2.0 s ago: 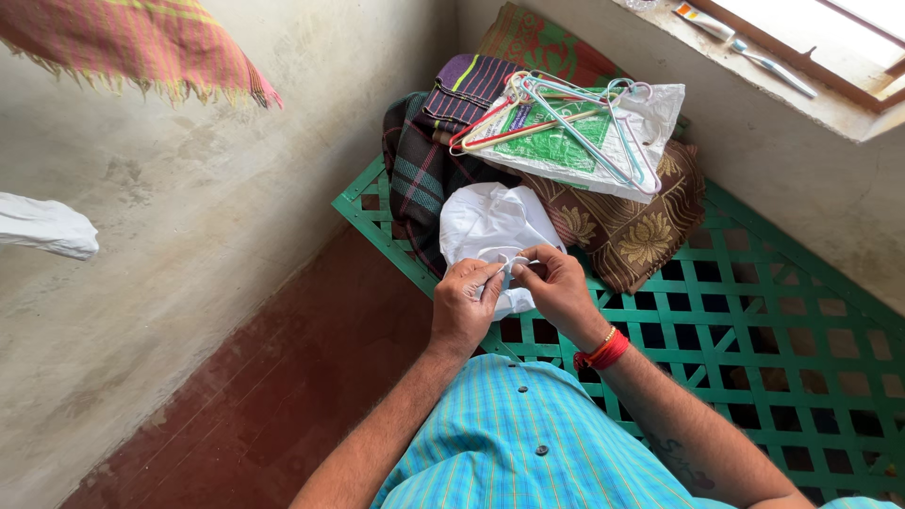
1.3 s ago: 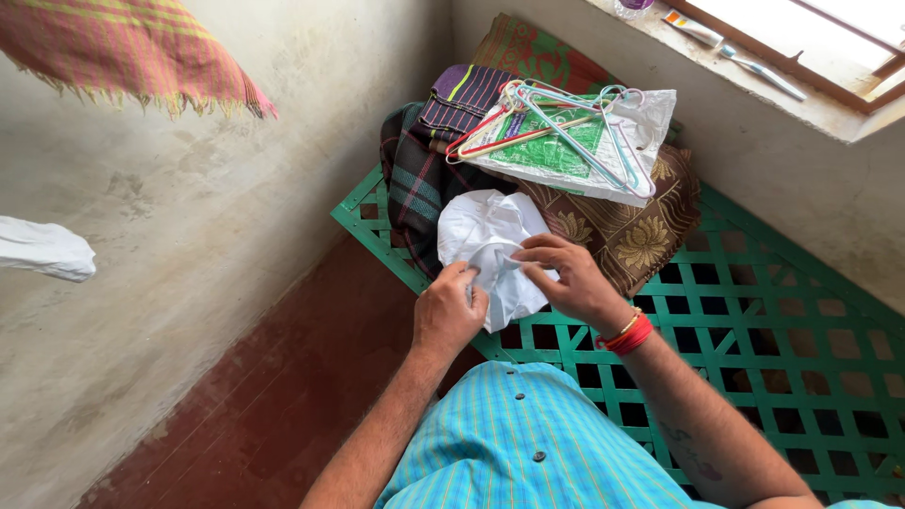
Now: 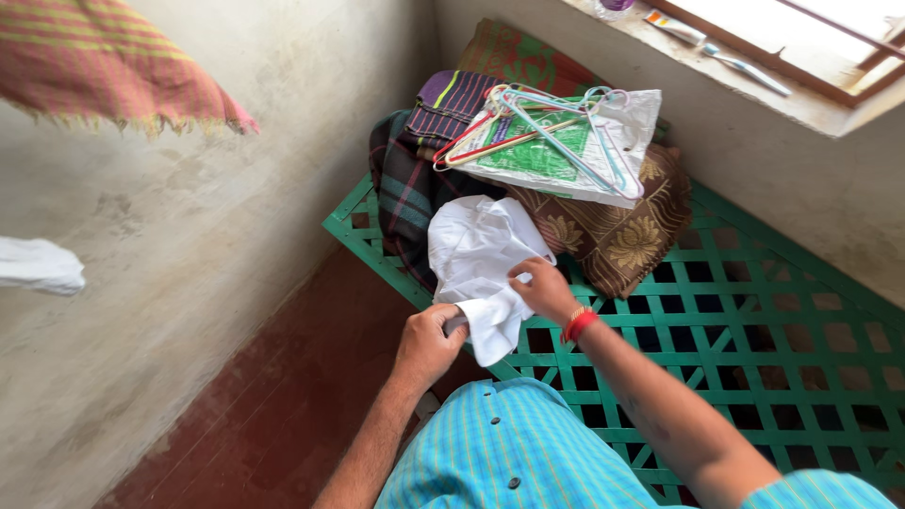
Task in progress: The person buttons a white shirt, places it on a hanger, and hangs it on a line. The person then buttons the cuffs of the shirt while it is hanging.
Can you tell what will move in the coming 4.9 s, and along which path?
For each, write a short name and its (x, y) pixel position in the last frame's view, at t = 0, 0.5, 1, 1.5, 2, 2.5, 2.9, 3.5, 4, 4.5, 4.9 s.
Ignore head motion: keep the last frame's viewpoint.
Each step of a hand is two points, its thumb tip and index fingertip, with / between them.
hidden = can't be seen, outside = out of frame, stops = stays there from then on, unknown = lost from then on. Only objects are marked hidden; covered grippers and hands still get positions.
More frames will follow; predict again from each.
white shirt with maroon collar label: (485, 269) (481, 270) (483, 287) (482, 289) (472, 298) (447, 326) (409, 395) (417, 403) (475, 328) (523, 300) (540, 301)
left hand: (469, 325)/(465, 315) (437, 343)/(441, 320) (477, 281)/(472, 272) (467, 308)/(463, 292) (453, 308)/(450, 306) (406, 303)/(416, 302) (288, 421)/(304, 407) (336, 409)/(356, 403) (407, 258)/(434, 262) (527, 228)/(530, 221) (537, 256)/(545, 235)
right hand: (510, 283)/(510, 276) (514, 266)/(513, 257) (480, 339)/(479, 329) (470, 357)/(466, 351) (469, 345)/(463, 332) (522, 305)/(531, 288) (467, 282)/(456, 287) (434, 333)/(420, 332) (526, 223)/(521, 209) (564, 317)/(544, 329) (608, 242)/(615, 213)

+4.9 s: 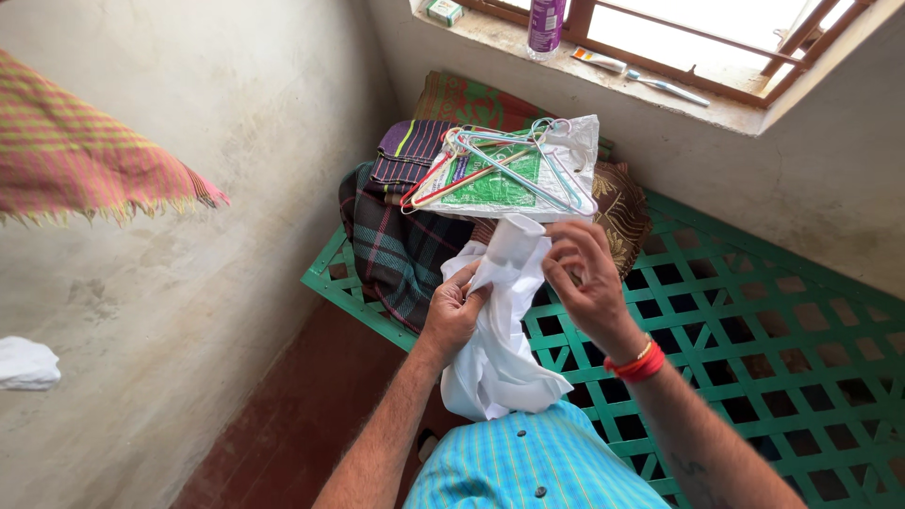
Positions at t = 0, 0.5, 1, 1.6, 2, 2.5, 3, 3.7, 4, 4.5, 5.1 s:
white shirt with maroon collar label: (498, 328) (487, 324) (496, 326) (493, 325) (492, 327) (486, 327) (483, 328) (477, 331) (471, 323) (462, 342) (459, 346)
left hand: (488, 286)/(495, 264) (465, 278)/(455, 252) (495, 284)/(481, 273) (486, 279)/(477, 278) (485, 283)/(476, 282) (486, 287)/(484, 292) (473, 288)/(472, 290) (473, 281)/(471, 270) (429, 254)/(433, 248) (441, 292)/(443, 287) (445, 321)/(442, 319)
right hand: (546, 264)/(548, 236) (516, 273)/(516, 263) (523, 274)/(514, 266) (497, 287)/(498, 278) (494, 292)/(499, 289) (498, 298)/(494, 290) (493, 284)/(490, 276) (504, 311)/(478, 283) (501, 313)/(498, 289) (459, 317)/(457, 321) (455, 324)/(458, 316)

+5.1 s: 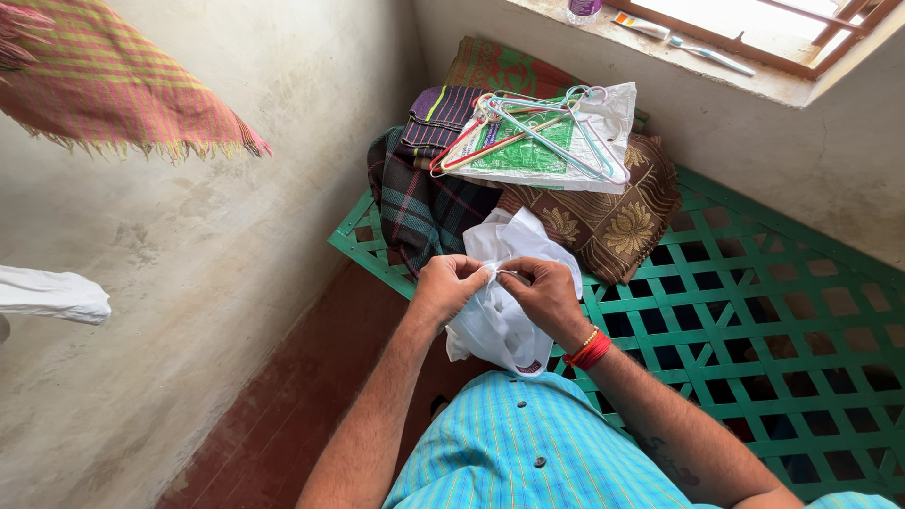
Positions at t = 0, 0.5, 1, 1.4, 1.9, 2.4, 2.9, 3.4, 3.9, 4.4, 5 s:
left hand: (490, 275)/(485, 274) (489, 283)/(485, 277) (489, 275)/(483, 255) (489, 275)/(490, 265) (476, 269)/(485, 269) (508, 298)/(491, 283) (502, 308)/(487, 305) (484, 298)/(477, 300) (489, 291)/(486, 284) (486, 288)/(485, 278) (492, 295)/(485, 291)
right hand: (500, 278)/(501, 271) (500, 278)/(499, 269) (500, 269)/(495, 261) (502, 272)/(497, 263) (503, 273)/(494, 272) (518, 256)/(511, 259) (532, 269)/(510, 269) (490, 315)/(491, 295) (501, 283)/(499, 279) stops

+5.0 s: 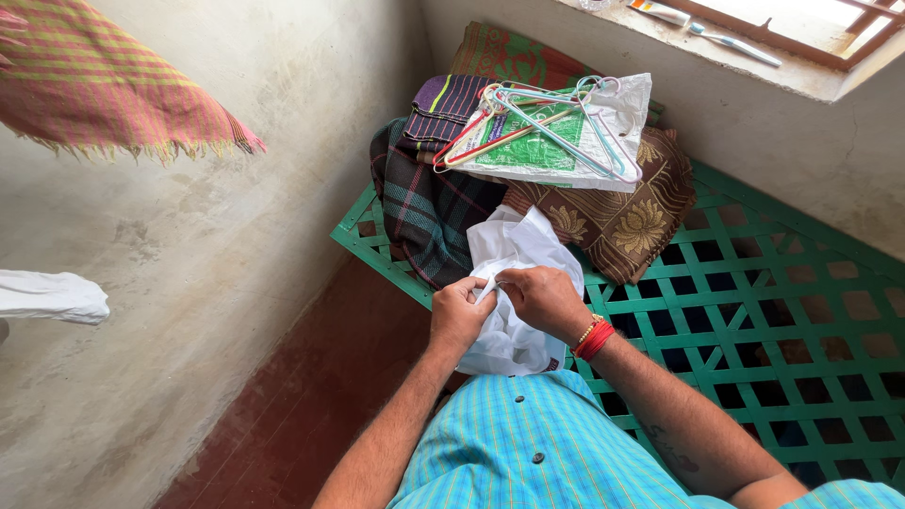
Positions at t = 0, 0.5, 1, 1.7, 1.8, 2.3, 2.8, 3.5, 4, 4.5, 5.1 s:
left hand: (496, 295)/(490, 291) (488, 296)/(481, 290) (488, 305)/(484, 304) (480, 296)/(480, 286) (483, 300)/(479, 294) (480, 300)/(479, 291) (481, 293)/(485, 288) (488, 313)/(473, 299) (493, 287)/(491, 284) (498, 283)/(491, 284) (489, 285)/(482, 278)
right hand: (505, 287)/(499, 281) (509, 292)/(496, 286) (504, 297)/(495, 291) (495, 297)/(493, 295) (495, 296)/(492, 296) (500, 295)/(490, 290) (503, 301)/(489, 298) (516, 281)/(509, 281) (540, 265)/(529, 265) (502, 294)/(510, 288) (491, 287)/(499, 277)

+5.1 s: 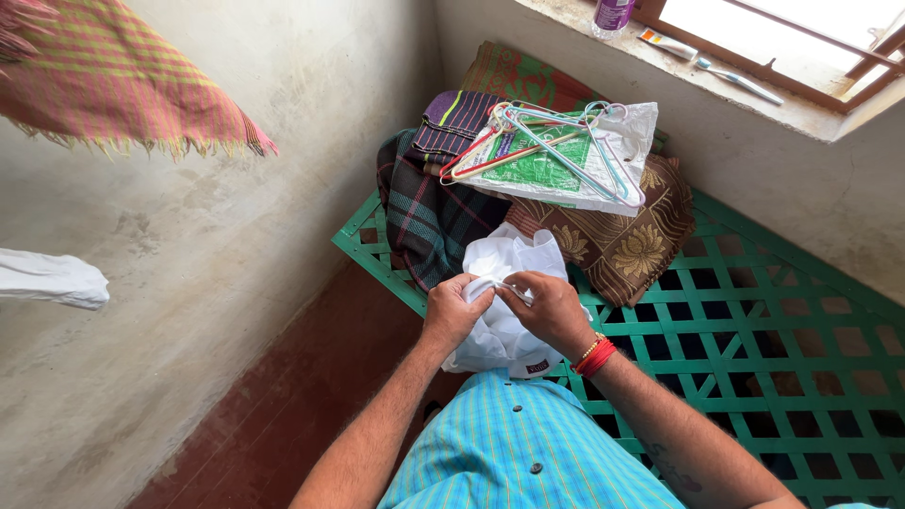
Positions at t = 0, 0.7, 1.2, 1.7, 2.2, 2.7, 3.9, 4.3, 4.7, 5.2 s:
left hand: (494, 293)/(487, 285) (499, 299)/(498, 288) (495, 298)/(493, 290) (490, 297)/(485, 289) (483, 298)/(489, 280) (473, 285)/(476, 281) (492, 296)/(486, 289) (494, 289)/(489, 285) (497, 296)/(490, 287) (493, 297)/(494, 273)
right hand: (497, 294)/(505, 284) (510, 287)/(505, 282) (506, 286)/(499, 284) (511, 291)/(496, 290) (500, 295)/(493, 288) (499, 301)/(489, 301) (535, 284)/(522, 280) (501, 307)/(506, 284) (504, 291)/(510, 288) (507, 295)/(502, 290)

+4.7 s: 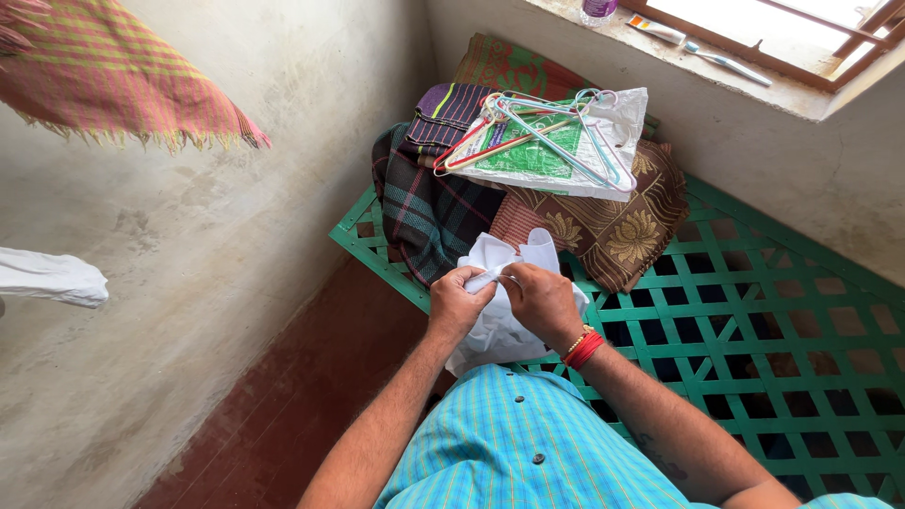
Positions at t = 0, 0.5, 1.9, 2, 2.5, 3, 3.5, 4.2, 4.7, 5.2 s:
left hand: (494, 285)/(487, 277) (490, 286)/(491, 262) (491, 280)/(484, 276) (490, 282)/(481, 283) (488, 289)/(486, 284) (492, 299)/(486, 296) (493, 289)/(489, 290) (502, 302)/(504, 301) (499, 296)/(499, 282) (494, 278)/(494, 276)
right hand: (501, 279)/(507, 277) (504, 284)/(499, 279) (498, 276)/(498, 269) (501, 277)/(497, 270) (501, 282)/(491, 276) (502, 288)/(495, 282) (503, 284)/(499, 282) (512, 304)/(509, 308) (510, 293)/(504, 298) (508, 281)/(503, 277)

